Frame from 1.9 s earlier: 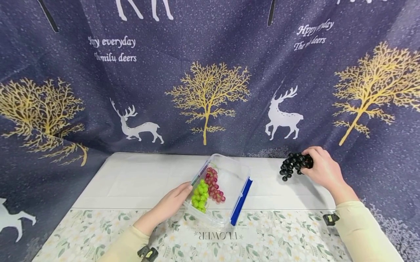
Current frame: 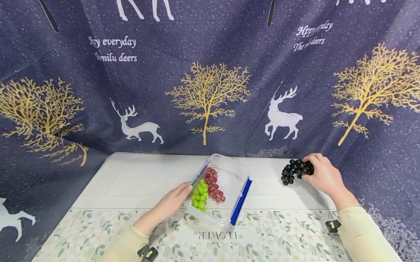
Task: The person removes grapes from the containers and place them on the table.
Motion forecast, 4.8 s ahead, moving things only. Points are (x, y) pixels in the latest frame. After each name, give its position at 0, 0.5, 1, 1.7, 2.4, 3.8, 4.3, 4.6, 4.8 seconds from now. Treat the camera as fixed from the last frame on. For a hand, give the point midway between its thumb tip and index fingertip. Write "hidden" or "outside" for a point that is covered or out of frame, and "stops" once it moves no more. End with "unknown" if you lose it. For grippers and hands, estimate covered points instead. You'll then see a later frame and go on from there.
bunch of black grapes: (297, 170) (297, 172) (298, 174) (299, 178) (298, 181) (298, 184) stops
right hand: (304, 169) (305, 172) (306, 176) (307, 180) (306, 184) (304, 186) stops

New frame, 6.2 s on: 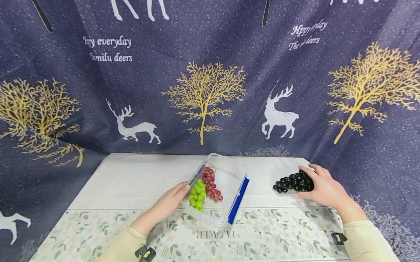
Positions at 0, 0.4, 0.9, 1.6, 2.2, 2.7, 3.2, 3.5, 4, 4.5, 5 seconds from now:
bunch of black grapes: (295, 183) (295, 184) (297, 191) stops
right hand: (297, 181) (296, 179) (295, 178) (293, 174) (289, 171) (282, 168) (276, 167) (273, 166) (267, 166) (261, 167) (255, 168)

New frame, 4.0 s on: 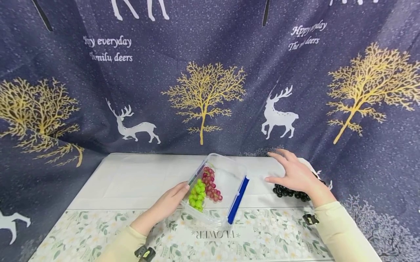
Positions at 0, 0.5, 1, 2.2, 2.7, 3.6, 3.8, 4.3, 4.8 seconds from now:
right hand: (267, 166) (261, 167) (255, 168) (245, 170) (243, 170) (235, 172) (233, 173) (229, 175) (224, 177)

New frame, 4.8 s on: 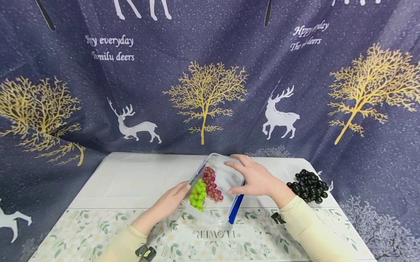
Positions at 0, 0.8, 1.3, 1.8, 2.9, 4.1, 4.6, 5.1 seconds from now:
right hand: (225, 177) (220, 180) (218, 181) (217, 182) (213, 184) (208, 186) stops

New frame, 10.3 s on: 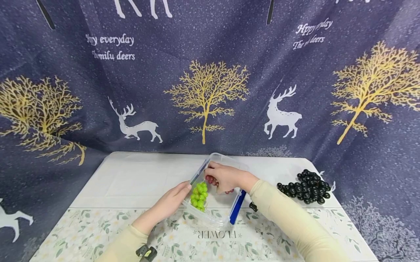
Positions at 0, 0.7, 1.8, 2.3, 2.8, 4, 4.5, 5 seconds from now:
bunch of red grapes: (217, 180) (217, 179) (219, 174) (220, 171) (223, 168) (232, 164) (239, 162) (248, 161)
right hand: (213, 186) (214, 182) (214, 178) (215, 175) (217, 171) (225, 167) (233, 166) (242, 164)

